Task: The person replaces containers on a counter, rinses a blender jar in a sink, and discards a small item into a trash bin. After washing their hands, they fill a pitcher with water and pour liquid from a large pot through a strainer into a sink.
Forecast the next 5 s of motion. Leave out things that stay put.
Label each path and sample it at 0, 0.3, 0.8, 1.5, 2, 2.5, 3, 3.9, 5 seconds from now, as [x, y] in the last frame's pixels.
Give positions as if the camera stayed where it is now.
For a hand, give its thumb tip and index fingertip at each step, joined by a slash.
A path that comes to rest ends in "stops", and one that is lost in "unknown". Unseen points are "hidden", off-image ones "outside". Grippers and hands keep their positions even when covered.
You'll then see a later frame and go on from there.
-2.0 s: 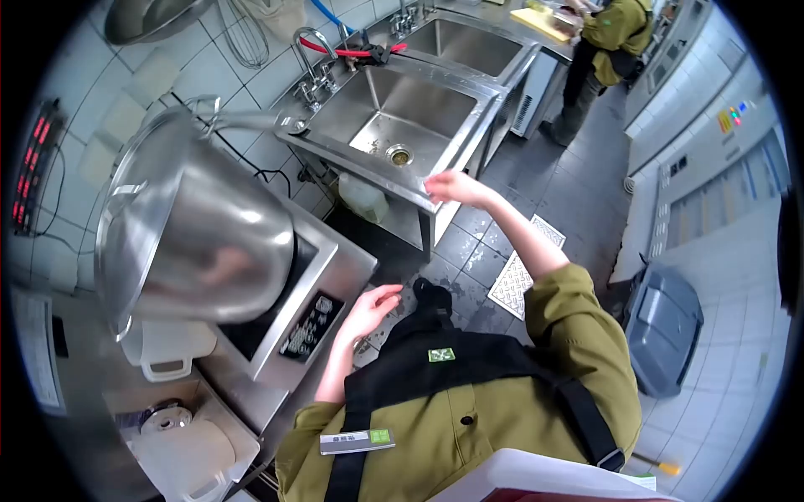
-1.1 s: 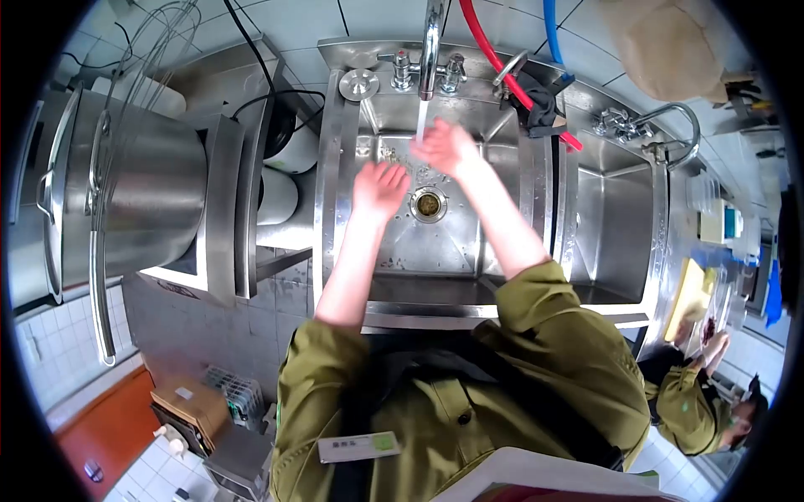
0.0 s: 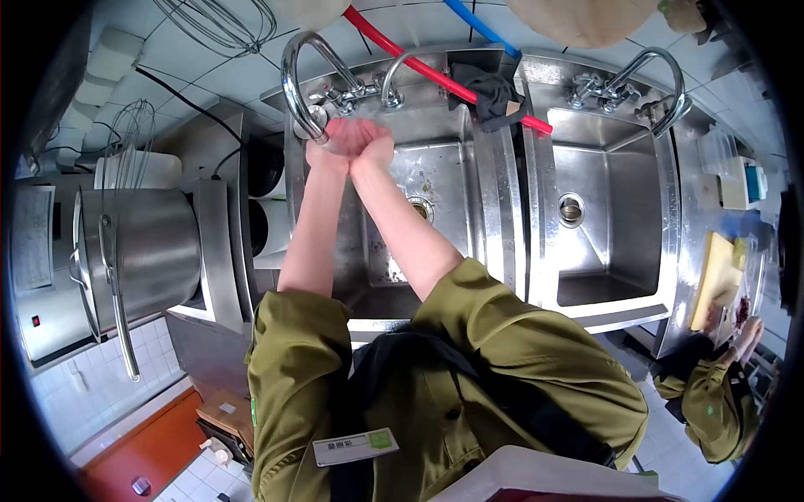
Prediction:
left hand: [317, 126]/[333, 119] [320, 133]/[340, 123] [330, 144]/[346, 138] [377, 153]/[390, 151] [306, 277]/[302, 263] [312, 273]/[291, 260] stops
right hand: [374, 127]/[368, 131] [368, 131]/[353, 129] [377, 142]/[368, 143] [420, 159]/[412, 158] [422, 206]/[431, 190] [392, 246]/[388, 234] [394, 252]/[391, 250] [373, 222]/[371, 219] [392, 152]/[403, 138]

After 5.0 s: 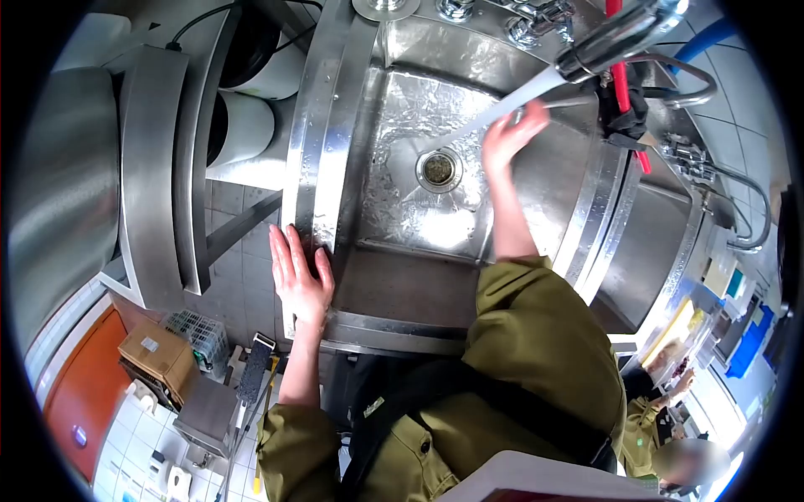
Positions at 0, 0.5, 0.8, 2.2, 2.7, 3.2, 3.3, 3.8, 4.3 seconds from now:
small round drain strainer: [438, 169] [438, 169] [438, 168] [462, 305] [293, 409] [347, 461] [347, 460] [347, 453] [346, 447]
gray trash bin lid: hidden hidden hidden [350, 459] [351, 469] outside [351, 501] [352, 490] [351, 500]
left hand: [317, 250]/[289, 228] [317, 251]/[288, 228] [316, 251]/[285, 228] [408, 465]/[408, 460] [402, 478]/[396, 469] outside outside outside outside
right hand: [503, 103]/[529, 95] [528, 82]/[528, 87] [430, 192]/[433, 184] [456, 334]/[468, 326] [321, 423]/[312, 422] [343, 464]/[345, 465] [356, 460]/[356, 463] [368, 439]/[371, 436] [339, 455]/[344, 453]

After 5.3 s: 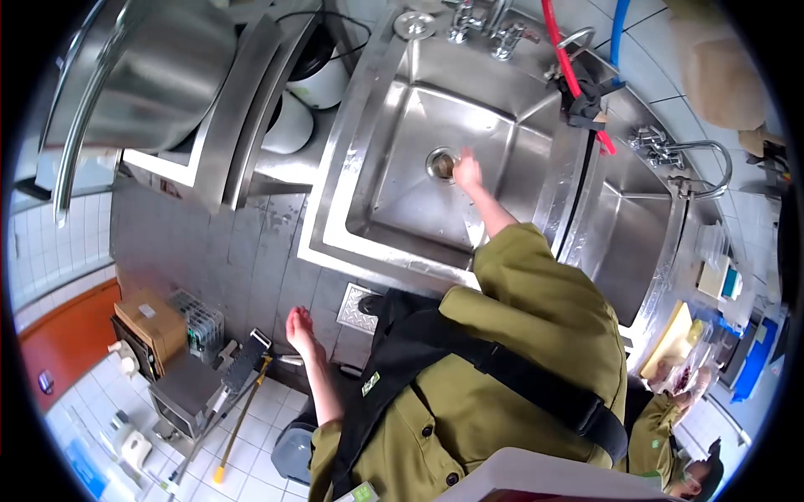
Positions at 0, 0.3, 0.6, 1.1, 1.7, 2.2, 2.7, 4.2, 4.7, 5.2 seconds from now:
perforated steel colander: hidden hidden hidden hidden hidden [380, 69] [453, 148] [310, 197] stops
chrome faucet knob: [509, 39] [514, 36] [520, 36] [520, 38] [526, 41] hidden hidden hidden hidden hidden
left hand: [294, 314]/[296, 307] [357, 148]/[361, 142] [407, 86]/[421, 93] [506, 95]/[484, 57] unknown
right hand: [459, 162]/[464, 147] [518, 39]/[532, 22] [457, 54]/[441, 58] [515, 33]/[530, 29] [514, 100]/[516, 96] [567, 234]/[551, 187] [473, 198]/[473, 196] [141, 240]/[138, 237] [89, 193]/[91, 192] [59, 176]/[62, 171]

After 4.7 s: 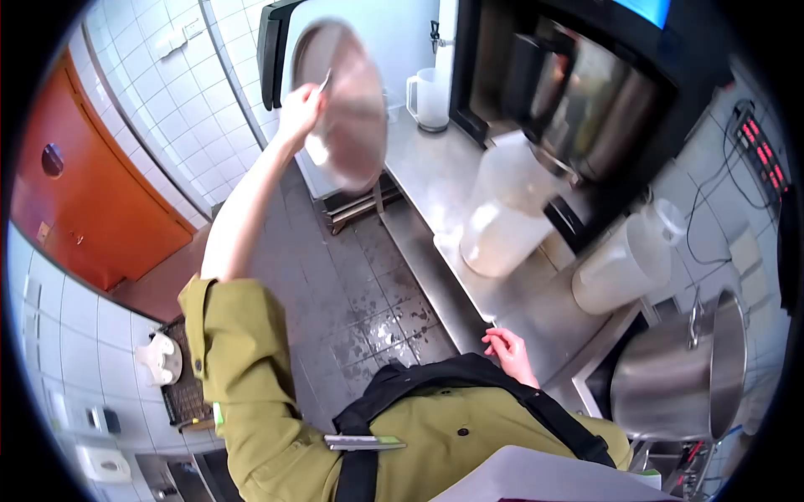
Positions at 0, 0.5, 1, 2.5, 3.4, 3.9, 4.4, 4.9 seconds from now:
round steel pot lid: [339, 105] outside [469, 4] [475, 14] [475, 14] [475, 14] hidden hidden
long steel whisk: [719, 445] [719, 445] [719, 445] [719, 445] [719, 445] [719, 445] [719, 445] outside
small translucent plastic pitcher: [430, 99] [430, 99] [430, 99] [431, 87] [408, 110] [402, 296] [570, 356] [590, 346]
left hand: [319, 91]/[323, 105] outside [461, 0]/[468, 4] [416, 85]/[415, 91] [389, 93]/[388, 99] [368, 246]/[349, 246] [578, 378]/[558, 385] [613, 378]/[598, 390]
right hand: [493, 339]/[488, 334] [405, 181]/[407, 179] [413, 126]/[417, 127] [426, 34]/[426, 32] [361, 128]/[376, 112] [460, 492]/[468, 493] unknown

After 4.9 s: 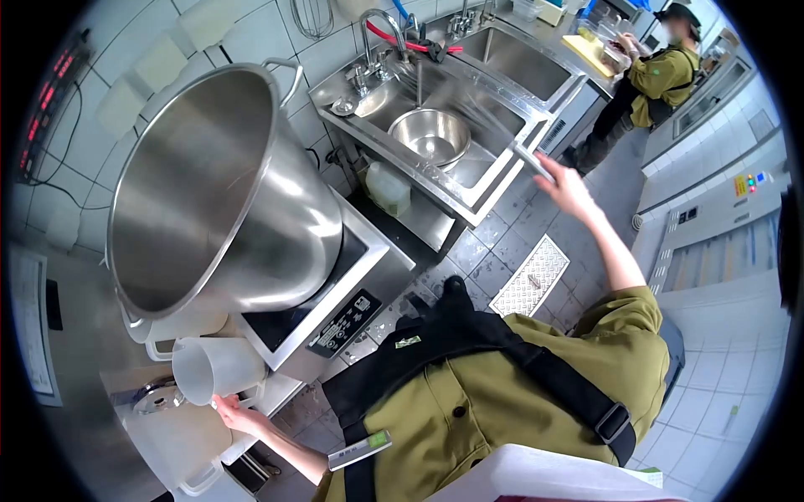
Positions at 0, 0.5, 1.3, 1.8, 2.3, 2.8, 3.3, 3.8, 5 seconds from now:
large steel stockpot: [226, 201] [226, 201] [271, 160] [513, 91] [543, 117] [508, 107] [490, 103] [477, 103] [464, 117]
long steel whisk: [492, 131] [436, 150] hidden hidden [417, 182] stops
left hand: [213, 398]/[231, 404] [195, 418]/[190, 415] [104, 251]/[117, 256] [402, 91]/[429, 103] [477, 161]/[487, 164] [468, 164]/[465, 159] [449, 151]/[451, 147] [447, 150]/[443, 150] [423, 169]/[428, 169]
right hand: [537, 179]/[537, 153] [464, 176]/[470, 180] [371, 23]/[379, 25] [579, 15]/[571, 16] [576, 57]/[574, 59] [513, 47]/[514, 48] [493, 54]/[495, 53] [473, 56]/[479, 57] [440, 79]/[443, 78]

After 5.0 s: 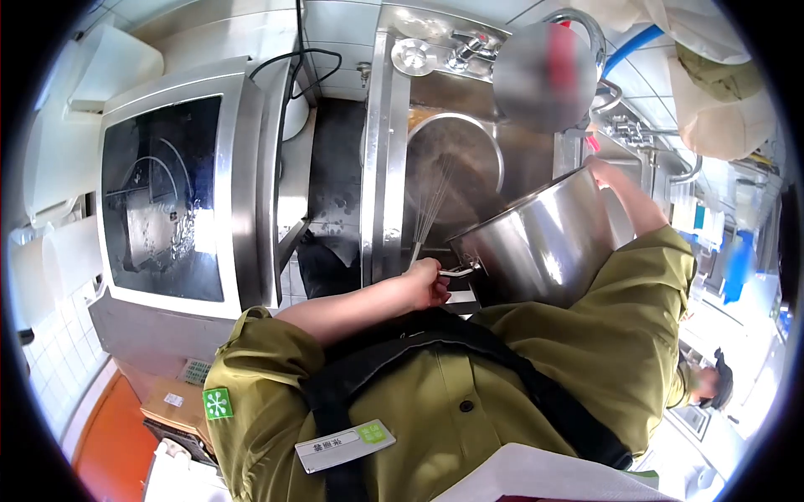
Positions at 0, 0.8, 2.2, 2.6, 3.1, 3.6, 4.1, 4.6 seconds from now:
large steel stockpot: [540, 241] [583, 345] [77, 240] stops
long steel whisk: [427, 220] [427, 220] [427, 220] [426, 222] [446, 240] [485, 247] [608, 293] hidden
perforated steel colander: [452, 167] [452, 167] [452, 167] [458, 167] [480, 192] [508, 234] [568, 277] hidden
left hand: [440, 266]/[443, 272] [469, 357]/[470, 362] [352, 392]/[351, 380] [426, 302]/[423, 279] [479, 332]/[486, 315] [560, 398]/[554, 387] unknown
right hand: [575, 172]/[577, 174] [680, 342]/[677, 337] [481, 205]/[478, 206] [467, 210]/[462, 214] [504, 231]/[505, 238] [548, 261]/[550, 267] [619, 311]/[619, 323] unknown

